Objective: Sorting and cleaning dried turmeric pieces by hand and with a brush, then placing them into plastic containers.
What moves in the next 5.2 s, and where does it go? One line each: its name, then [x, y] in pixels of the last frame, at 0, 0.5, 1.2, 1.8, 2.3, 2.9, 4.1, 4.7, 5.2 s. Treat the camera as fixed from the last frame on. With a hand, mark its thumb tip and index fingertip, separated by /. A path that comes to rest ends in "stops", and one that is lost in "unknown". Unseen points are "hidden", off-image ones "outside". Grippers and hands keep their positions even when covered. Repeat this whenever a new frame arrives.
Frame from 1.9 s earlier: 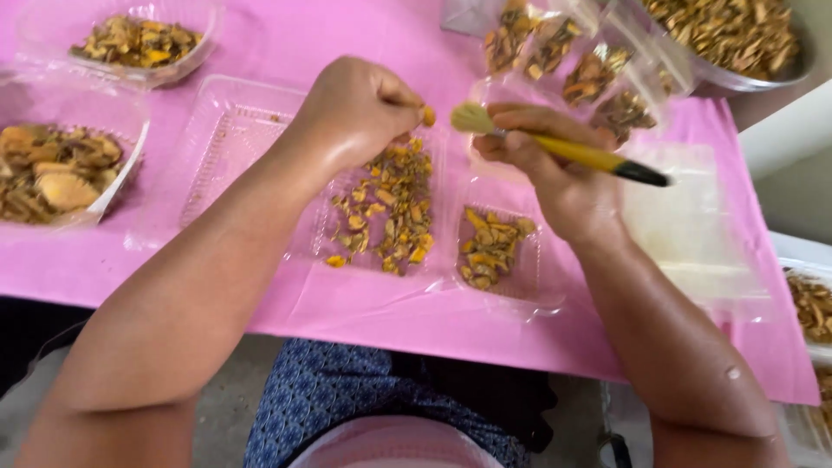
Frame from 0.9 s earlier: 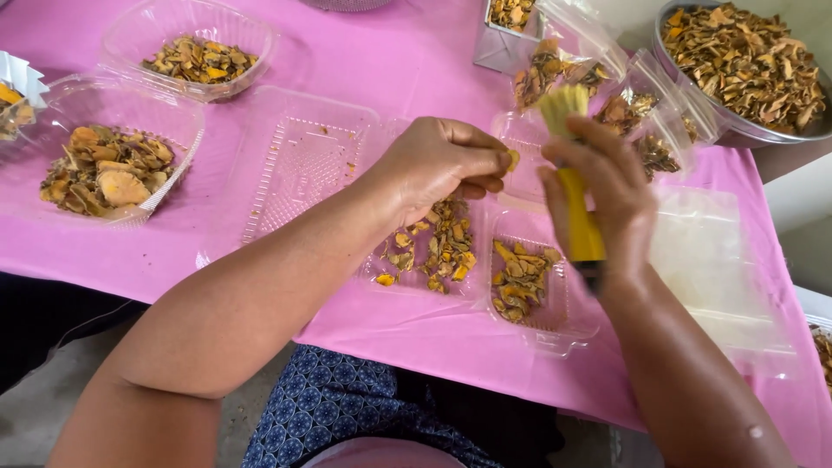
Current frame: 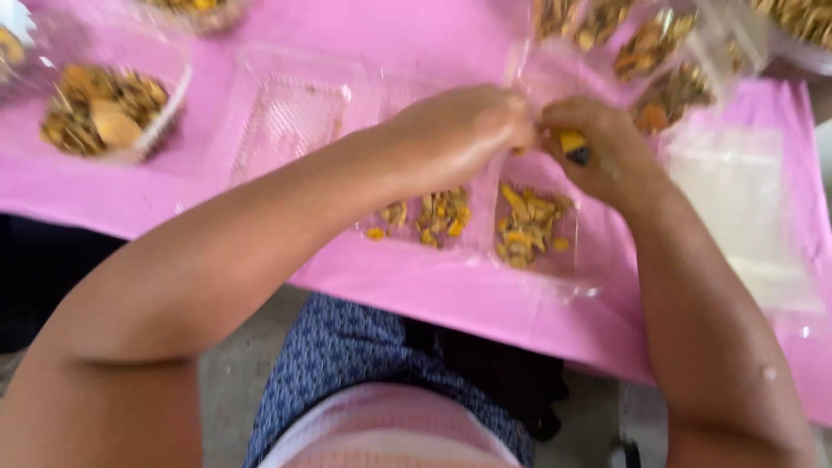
yellow-handled paintbrush: [571, 142] [569, 144] [571, 146] [568, 147] [552, 162] [567, 151] [585, 137] [620, 133] [570, 146]
left hand: [517, 155]/[486, 171] [424, 159]/[411, 182] [352, 122]/[348, 56] [250, 78]/[259, 56] [282, 37]/[294, 21] [446, 103]/[451, 128] [427, 109]/[467, 89] [488, 114]/[490, 100] [526, 132]/[519, 125]
right hand: [544, 139]/[533, 141] [540, 146]/[534, 133] [547, 147]/[540, 135] [549, 148]/[538, 134] [516, 165]/[509, 144] [532, 150]/[524, 129] [533, 133]/[527, 121] [556, 114]/[538, 107] [530, 115]/[527, 114]

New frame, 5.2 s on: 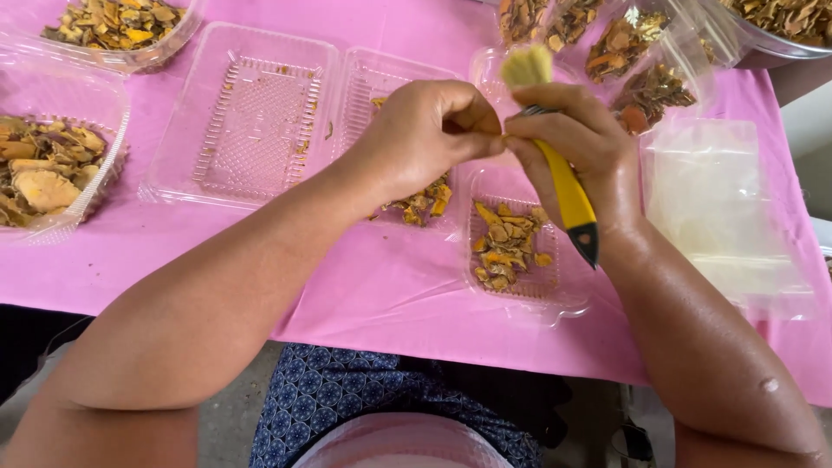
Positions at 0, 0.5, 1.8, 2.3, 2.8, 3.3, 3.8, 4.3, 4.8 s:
yellow-handled paintbrush: [556, 162] [636, 149] [655, 123] [649, 122] [636, 119] [618, 124] [626, 136] [672, 88] [666, 97]
thin yellow turmeric piece: [504, 139] [484, 100] hidden hidden hidden hidden hidden hidden hidden
small dried turmeric piece: hidden hidden hidden hidden [433, 115] [466, 95] [470, 83] [541, 201] hidden
left hand: [507, 149]/[499, 143] [473, 100]/[469, 74] [418, 204]/[417, 205] [393, 165]/[408, 180] [446, 97]/[439, 103] [458, 99]/[468, 89] [464, 75]/[467, 73] [541, 196]/[529, 198] [423, 183]/[427, 189]
right hand: [510, 132]/[507, 131] [573, 116]/[567, 94] [590, 75]/[579, 85] [587, 81]/[576, 91] [571, 100]/[552, 92] [571, 104]/[533, 93] [580, 102]/[547, 101] [628, 45]/[599, 68] [610, 60]/[588, 79]

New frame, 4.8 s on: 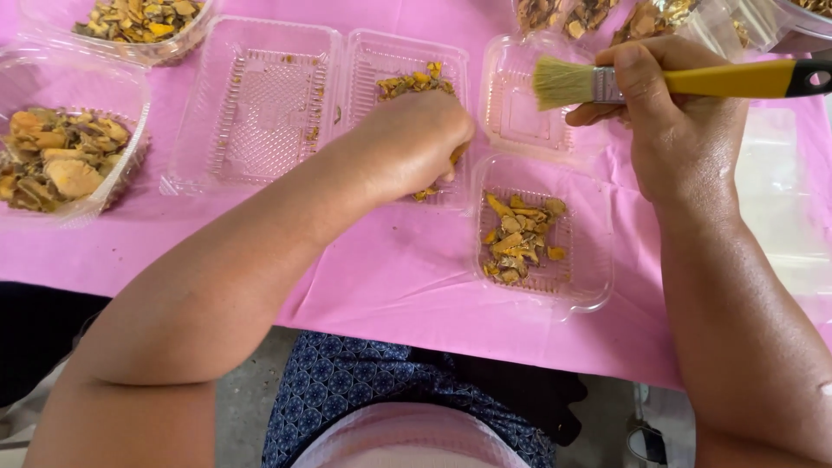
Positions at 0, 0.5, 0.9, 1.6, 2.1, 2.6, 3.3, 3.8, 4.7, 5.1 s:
yellow-handled paintbrush: [686, 81] [658, 87] [621, 113] [580, 147] [619, 156] [598, 132] [648, 120] [640, 114] [682, 100] [689, 76]
elongated turmeric piece: hidden [461, 97] [483, 75] [521, 111] [492, 79] [497, 80] hidden hidden hidden hidden
small orange turmeric piece: hidden hidden hidden hidden hidden hidden hidden hidden [502, 88] [525, 116]
left hand: [434, 173]/[437, 180] [452, 94]/[461, 104] [471, 89]/[472, 84] [513, 114]/[505, 115] [482, 79]/[482, 78] [481, 87]/[485, 79] [411, 144]/[419, 155] [425, 94]/[434, 99] [494, 97]/[499, 92] [527, 77]/[532, 71]
right hand: [626, 43]/[604, 64] [607, 53]/[586, 69] [558, 78]/[567, 61] [527, 114]/[530, 106] [576, 105]/[562, 88] [560, 85]/[548, 79] [583, 80]/[580, 67] [567, 88]/[560, 75] [601, 64]/[601, 49] [611, 73]/[607, 79]

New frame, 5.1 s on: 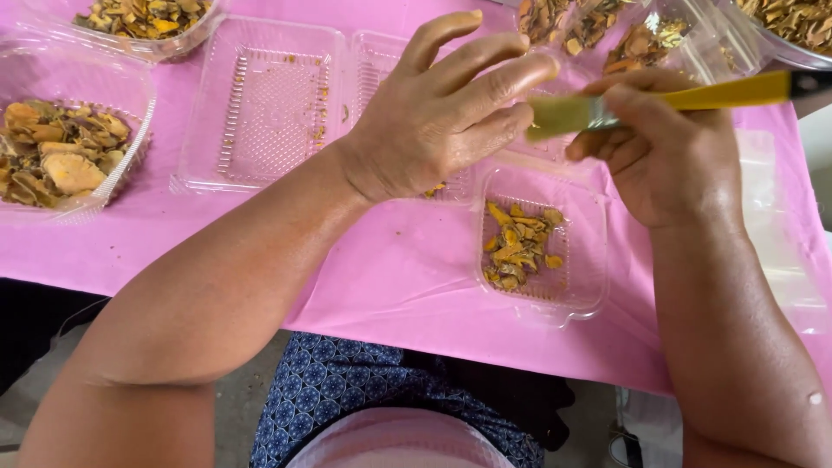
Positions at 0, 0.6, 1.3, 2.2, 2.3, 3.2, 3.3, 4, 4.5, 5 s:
yellow-handled paintbrush: [682, 100] [658, 99] [657, 104] [654, 146] [627, 150] [575, 186] [578, 176] [662, 138] [664, 122] [661, 133]
dark turmeric piece: hidden hidden hidden [490, 103] [493, 108] [539, 132] [535, 133] [515, 116] hidden hidden
left hand: [535, 94]/[541, 89] [519, 165]/[515, 167] [424, 120]/[428, 129] [485, 104]/[481, 97] [492, 108]/[493, 101] [526, 123]/[542, 113] [522, 122]/[533, 108] [518, 104]/[522, 101] [398, 110]/[414, 105] [380, 116]/[418, 121]
right hand: [610, 93]/[606, 99] [607, 95]/[599, 87] [599, 92]/[590, 88] [590, 106]/[596, 80] [551, 121]/[550, 108] [541, 145]/[543, 153] [542, 135]/[549, 136] [583, 91]/[593, 97] [606, 84]/[605, 90] [595, 95]/[595, 97]

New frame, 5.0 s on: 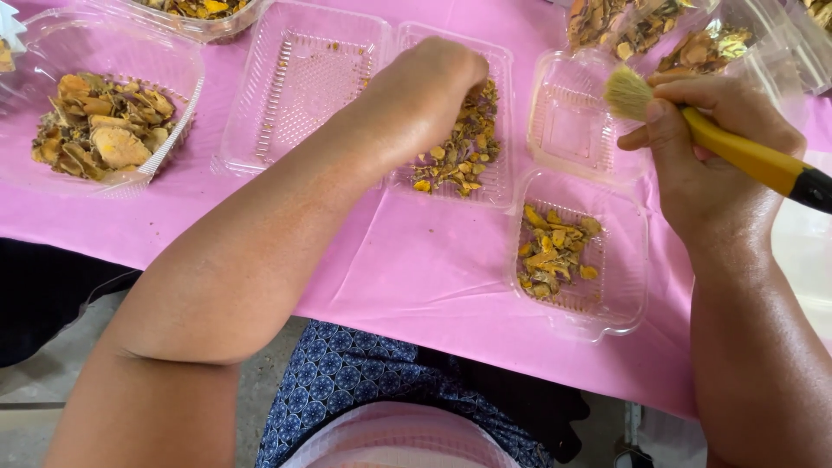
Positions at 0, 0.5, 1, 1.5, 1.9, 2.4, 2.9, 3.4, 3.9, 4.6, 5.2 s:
yellow-handled paintbrush: [725, 146] [678, 156] [643, 164] [623, 162] [693, 149] [758, 117] [731, 116] [716, 125] [712, 126] [687, 146] [681, 156]
brown and yellow turmeric piece: hidden [532, 97] [579, 121] [586, 131] [558, 95] [580, 197] hidden hidden hidden hidden hidden
curled turmeric piece: hidden hidden hidden hidden hidden hidden hidden hidden hidden [510, 109] [522, 82]
left hand: [421, 108]/[459, 116] [515, 104]/[523, 72] [576, 125]/[598, 70] [570, 131]/[574, 133] [543, 96]/[548, 105] [575, 196]/[574, 209] [421, 146]/[445, 139] [453, 120]/[449, 115] [468, 93]/[458, 99] [504, 100]/[512, 61] [511, 75]/[521, 33]
right hand: [655, 100]/[655, 102] [623, 109]/[626, 102] [577, 134]/[580, 110] [605, 112]/[611, 93] [649, 103]/[640, 93] [691, 86]/[701, 71] [669, 89]/[678, 82] [653, 98]/[662, 86] [650, 100]/[656, 91] [612, 137]/[617, 96] [589, 146]/[581, 122]

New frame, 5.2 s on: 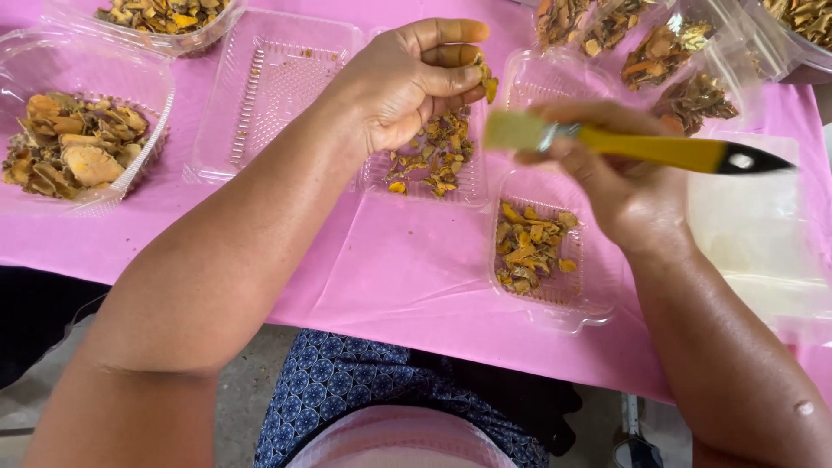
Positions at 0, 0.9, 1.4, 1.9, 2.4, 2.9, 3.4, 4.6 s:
yellow-handled paintbrush: [637, 147] [597, 159] [689, 127] [680, 120] [680, 124] [623, 129] [631, 132] [635, 136]
orange turmeric chip: hidden hidden hidden hidden hidden [481, 94] [483, 91] [485, 72]
left hand: [475, 76]/[483, 35] [480, 94]/[487, 52] [527, 239]/[590, 244] [434, 153]/[452, 147] [424, 126]/[434, 136] [485, 105]/[486, 101] [487, 105]/[488, 97] [493, 84]/[491, 74]
right hand: [551, 142]/[542, 119] [530, 154]/[520, 128] [612, 99]/[604, 80] [616, 101]/[612, 81] [608, 105]/[606, 83] [565, 128]/[558, 88] [548, 135]/[532, 121] [558, 127]/[551, 99]

